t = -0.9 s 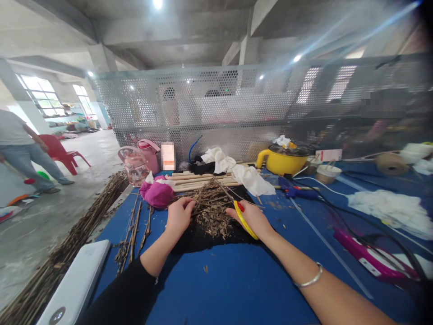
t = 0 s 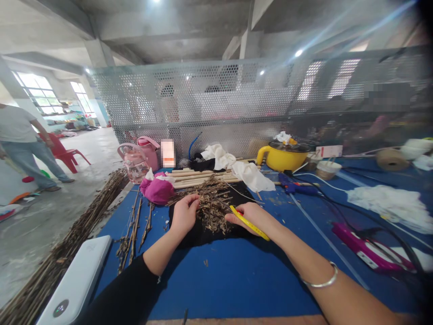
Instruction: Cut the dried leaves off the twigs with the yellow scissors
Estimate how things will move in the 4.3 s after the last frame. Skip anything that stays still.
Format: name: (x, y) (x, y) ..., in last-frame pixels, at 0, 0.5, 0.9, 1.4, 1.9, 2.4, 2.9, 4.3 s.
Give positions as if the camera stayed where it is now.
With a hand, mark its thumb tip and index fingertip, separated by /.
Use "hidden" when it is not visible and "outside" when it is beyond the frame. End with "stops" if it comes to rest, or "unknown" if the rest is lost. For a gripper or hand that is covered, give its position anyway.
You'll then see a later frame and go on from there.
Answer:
yellow scissors: (246, 222) (245, 218) (244, 225) (247, 224) (243, 229) (244, 228) (247, 228) (244, 213)
left hand: (199, 201)/(201, 199) (196, 196)/(195, 195) (202, 198)/(198, 192) (201, 200)/(187, 187) (202, 198)/(183, 185) (206, 201)/(184, 183) (206, 206)/(198, 191) (195, 204)/(196, 204)
right hand: (225, 217)/(242, 224) (226, 212)/(239, 216) (223, 219)/(237, 221) (226, 220)/(245, 226) (222, 225)/(234, 221) (222, 223)/(238, 228) (227, 227)/(248, 232) (230, 204)/(241, 211)

